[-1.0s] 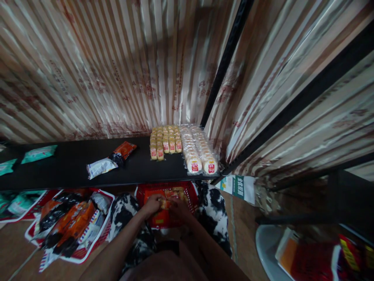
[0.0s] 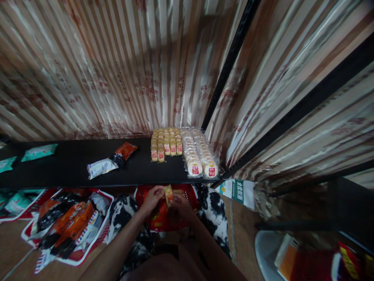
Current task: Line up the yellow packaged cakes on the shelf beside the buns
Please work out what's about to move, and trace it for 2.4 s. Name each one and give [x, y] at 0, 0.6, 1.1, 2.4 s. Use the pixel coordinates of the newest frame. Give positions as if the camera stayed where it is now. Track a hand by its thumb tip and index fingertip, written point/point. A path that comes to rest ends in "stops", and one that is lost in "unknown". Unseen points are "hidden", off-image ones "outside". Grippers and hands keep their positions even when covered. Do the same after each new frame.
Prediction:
yellow packaged cake: [169, 194] [172, 184] [172, 176] [171, 157]
left hand: [165, 192]/[165, 190] [166, 194]/[170, 187] [166, 184]/[170, 179] [160, 169]/[162, 159]
right hand: [169, 200]/[168, 197] [172, 188]/[171, 185] [173, 180]/[172, 178] [173, 160]/[173, 158]

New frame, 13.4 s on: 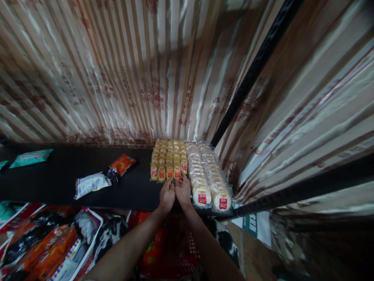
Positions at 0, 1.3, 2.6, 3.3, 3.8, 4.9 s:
left hand: [172, 185]/[174, 179] [157, 183]/[156, 173] [168, 233]/[174, 228] [175, 254]/[177, 253] unknown

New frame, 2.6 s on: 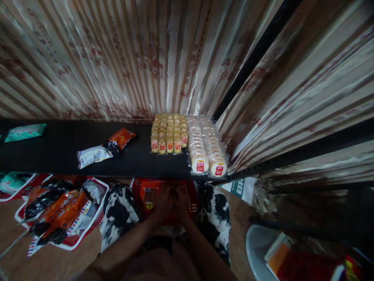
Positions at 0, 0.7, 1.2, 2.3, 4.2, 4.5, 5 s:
left hand: [169, 194]/[174, 191] [175, 210]/[176, 209] unknown

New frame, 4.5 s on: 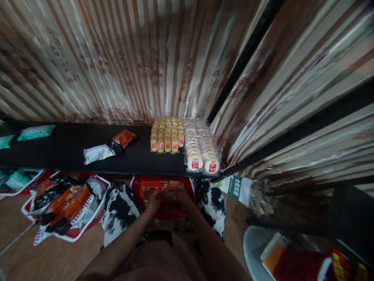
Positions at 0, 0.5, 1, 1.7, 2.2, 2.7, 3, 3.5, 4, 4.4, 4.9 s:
yellow packaged cake: [166, 194] [165, 191] [163, 188] [161, 185] [161, 186] [163, 189] [166, 188] [166, 184] [171, 171] [176, 158] [182, 147]
left hand: [162, 199]/[164, 193] [162, 192]/[158, 188] [159, 184]/[155, 179] [155, 183]/[154, 180] [153, 184]/[155, 178] [158, 182]/[155, 179] [163, 190]/[161, 184] [169, 189]/[165, 181] [173, 176]/[169, 171] [176, 164]/[176, 159] [181, 151]/[182, 152]
right hand: [170, 190]/[170, 187] [169, 187]/[168, 182] [167, 188]/[167, 182] [164, 191]/[163, 183] [168, 195]/[161, 188] [171, 193]/[164, 193] [174, 188]/[168, 187] [171, 182]/[168, 173] [174, 177]/[175, 169] [179, 166]/[179, 156] unknown

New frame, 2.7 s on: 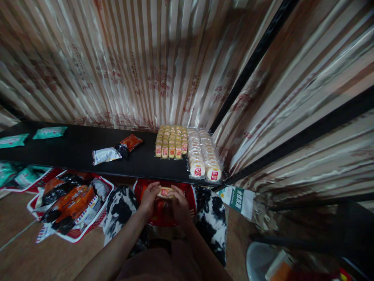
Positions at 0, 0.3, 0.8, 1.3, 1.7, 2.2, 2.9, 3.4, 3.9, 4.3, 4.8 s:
yellow packaged cake: [166, 193] [169, 192] [170, 188] [175, 175] [180, 163] [185, 154] stops
left hand: [162, 186]/[159, 183] [167, 193]/[164, 188] [172, 193]/[168, 185] [176, 180]/[173, 175] [179, 169]/[179, 165] [184, 157]/[185, 159] [183, 153]/[185, 153] [182, 154]/[183, 152] [180, 157]/[182, 154] stops
right hand: [174, 198]/[167, 197] [177, 193]/[171, 192] [174, 187]/[172, 178] [178, 182]/[179, 174] [182, 171]/[183, 162] unknown

